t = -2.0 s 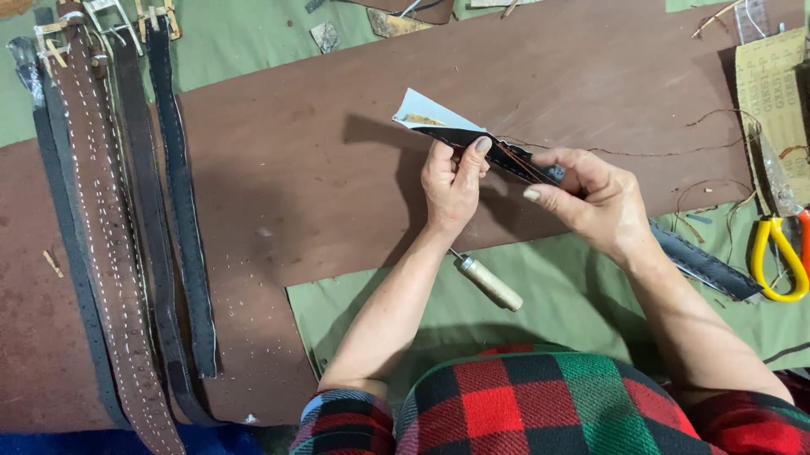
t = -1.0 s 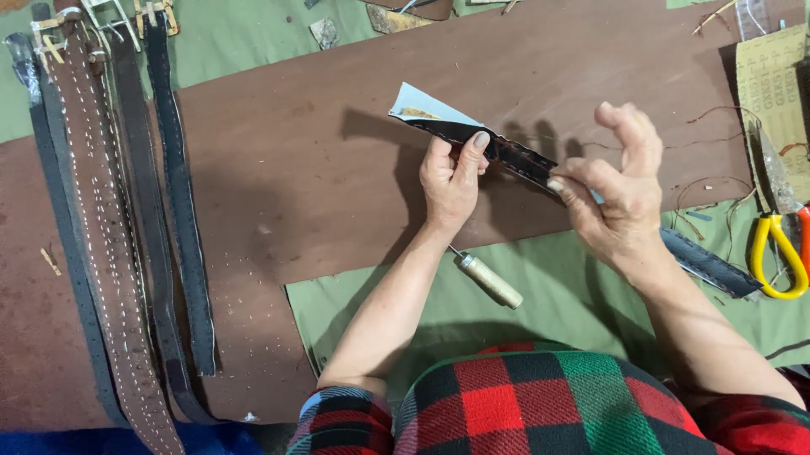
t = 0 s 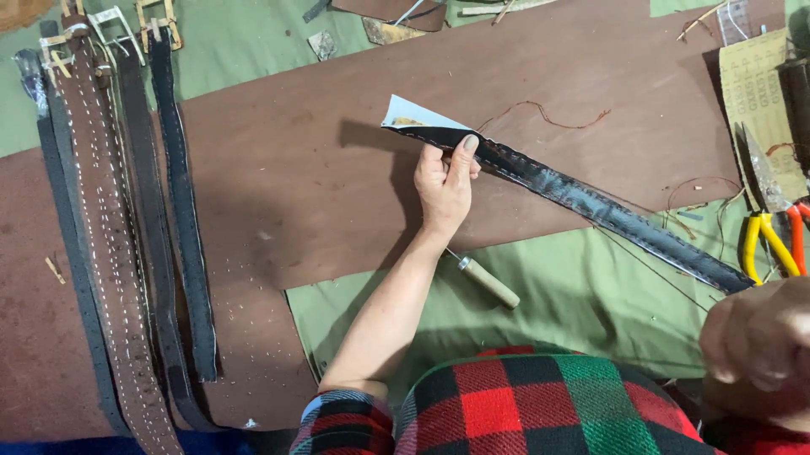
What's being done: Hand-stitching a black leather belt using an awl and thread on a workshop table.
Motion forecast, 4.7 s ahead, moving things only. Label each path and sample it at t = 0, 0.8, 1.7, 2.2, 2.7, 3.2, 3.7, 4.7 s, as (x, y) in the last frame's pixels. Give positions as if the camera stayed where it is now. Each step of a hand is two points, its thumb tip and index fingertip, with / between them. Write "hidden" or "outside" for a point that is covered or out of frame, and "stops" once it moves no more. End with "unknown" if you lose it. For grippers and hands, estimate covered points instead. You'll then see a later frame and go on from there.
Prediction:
black leather belt strip with pale lining: (567, 193) (569, 188) (592, 203) (583, 194) (587, 196) (594, 200) (578, 198) (572, 206)
wooden-handled awl: (486, 281) (486, 281) (486, 281) (486, 281) (486, 281) (486, 281) (470, 265) (530, 151)
needle with brown thread: hidden hidden (607, 271) (540, 196) (485, 135) (490, 141) (610, 261) (610, 261)

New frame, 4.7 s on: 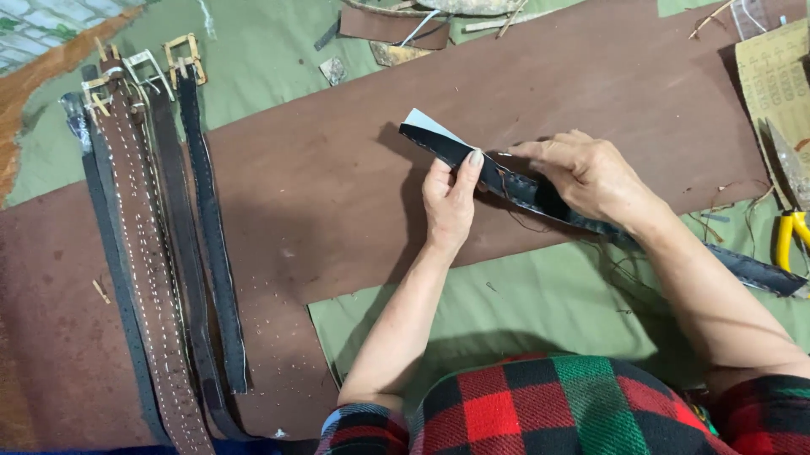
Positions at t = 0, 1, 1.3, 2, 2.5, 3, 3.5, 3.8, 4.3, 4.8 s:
black leather belt strip with pale lining: (582, 216) (571, 223) (582, 245) (628, 243) (622, 238) (621, 225) (630, 242) (635, 234) (630, 247) (646, 259)
wooden-handled awl: (538, 162) (530, 178) (545, 205) (550, 184) stops
needle with brown thread: (620, 268) (620, 268) hidden hidden hidden hidden hidden hidden (602, 210) (591, 238)
left hand: (476, 153)/(477, 156) (481, 162)/(485, 161) (509, 188)/(506, 187) (559, 185)/(548, 186) (577, 175)/(566, 181) (575, 180)/(573, 180) (574, 179)/(570, 178) (580, 175)/(574, 173) (574, 173)/(564, 177) (580, 186)/(572, 190)
right hand: (534, 163)/(515, 153) (534, 176)/(511, 171) (533, 203)/(518, 198) (576, 202)/(568, 222) (596, 188)/(599, 229) (593, 192)/(593, 226) (604, 191)/(592, 222) (611, 182)/(595, 218) (651, 180)/(620, 201) (589, 236)/(601, 226)

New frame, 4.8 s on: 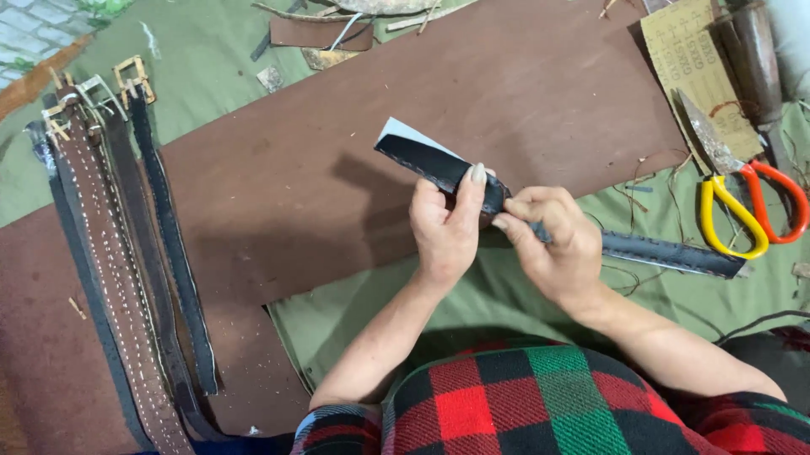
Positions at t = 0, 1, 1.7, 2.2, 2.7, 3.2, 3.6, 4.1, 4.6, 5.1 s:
black leather belt strip with pale lining: (547, 233) (551, 237) (539, 239) (535, 239) (530, 237) (536, 241) (543, 245) (542, 261) (525, 299) (515, 300)
needle with brown thread: (504, 217) (537, 207) (514, 217) (509, 215) (497, 211) (493, 211) (463, 271) (557, 261) stops
left hand: (483, 169)/(478, 174) (509, 192)/(492, 201) (517, 197)/(497, 197) (506, 197)/(489, 198) (498, 200)/(483, 198) (492, 206)/(482, 196) (472, 197)/(481, 199) (458, 198)/(462, 199) (455, 222)/(462, 221) (460, 228)/(465, 231)
right hand: (500, 216)/(509, 205) (553, 201)/(552, 212) (543, 221)/(544, 222) (537, 217)/(534, 216) (534, 208)/(529, 210) (522, 232)/(531, 232) (487, 279)/(483, 275) (510, 335)/(499, 324) (503, 247)/(469, 246) (519, 272)/(508, 258)

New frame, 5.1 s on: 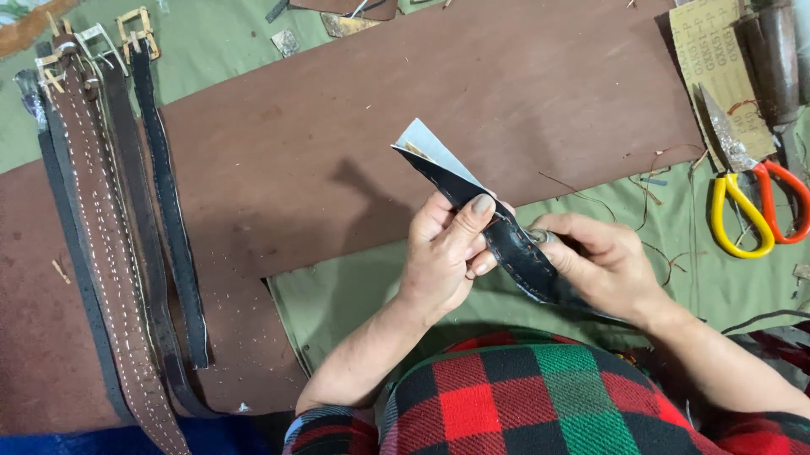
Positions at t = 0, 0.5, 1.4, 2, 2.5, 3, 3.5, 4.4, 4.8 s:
black leather belt strip with pale lining: (537, 276) (538, 269) (571, 195) (576, 189) (579, 190) (572, 199) (564, 201) (557, 226) (549, 236)
needle with brown thread: (614, 217) (614, 217) (509, 217) (524, 193) (519, 197) (538, 187) (528, 181) (493, 233) (479, 243)
left hand: (486, 198)/(490, 201) (490, 194)/(490, 201) (503, 181)/(515, 178) (513, 192)/(513, 171) (505, 190)/(509, 171) (499, 183)/(505, 173) (500, 185)/(503, 178) (478, 176)/(482, 175) (475, 177)/(479, 178)
right hand: (539, 249)/(528, 235) (540, 234)/(531, 214) (509, 217)/(522, 205) (513, 204)/(523, 201) (518, 203)/(519, 203) (545, 196)/(543, 195) (528, 185)/(530, 191) (483, 265)/(478, 263) (474, 279)/(465, 277)

